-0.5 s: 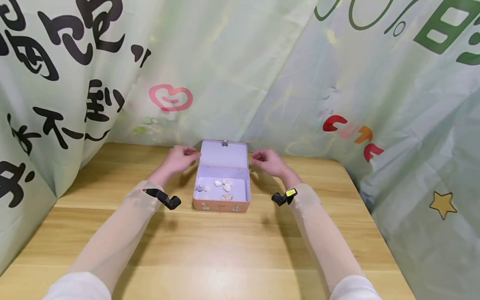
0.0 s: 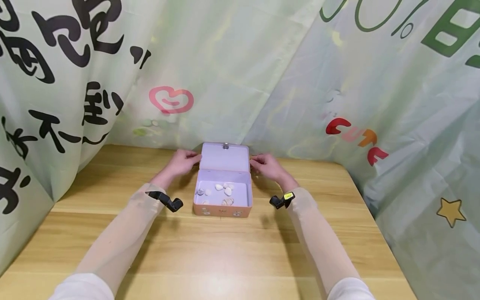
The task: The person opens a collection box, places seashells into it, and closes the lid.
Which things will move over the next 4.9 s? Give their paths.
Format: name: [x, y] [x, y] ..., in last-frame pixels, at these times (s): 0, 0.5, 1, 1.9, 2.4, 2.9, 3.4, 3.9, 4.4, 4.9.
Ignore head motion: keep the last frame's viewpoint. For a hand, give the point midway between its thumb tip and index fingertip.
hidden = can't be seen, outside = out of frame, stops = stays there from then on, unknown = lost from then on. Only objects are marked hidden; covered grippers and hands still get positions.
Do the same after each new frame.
pink tin box with hinged lid: [223, 182] [224, 182] [223, 179] [224, 180] [225, 181] [225, 184] [226, 185] [225, 188] [224, 190] [224, 193]
left hand: [205, 155] [209, 153] [207, 149] [208, 150] [210, 152] [212, 155] [212, 158] [212, 162] [209, 167] [209, 170]
right hand: [255, 163] [254, 163] [256, 158] [258, 158] [258, 161] [259, 166] [262, 170] [247, 181] [232, 184] [231, 187]

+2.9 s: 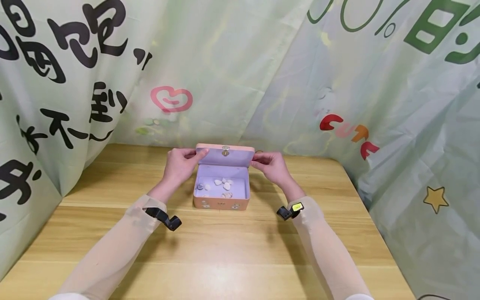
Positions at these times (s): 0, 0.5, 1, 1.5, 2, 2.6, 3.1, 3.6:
left hand: [210, 151] [211, 154] [210, 157] [208, 162] [208, 165] [209, 174] [208, 181] [208, 188]
right hand: [255, 161] [258, 165] [244, 175] [230, 177] [229, 180] [228, 193] [227, 203] [226, 210]

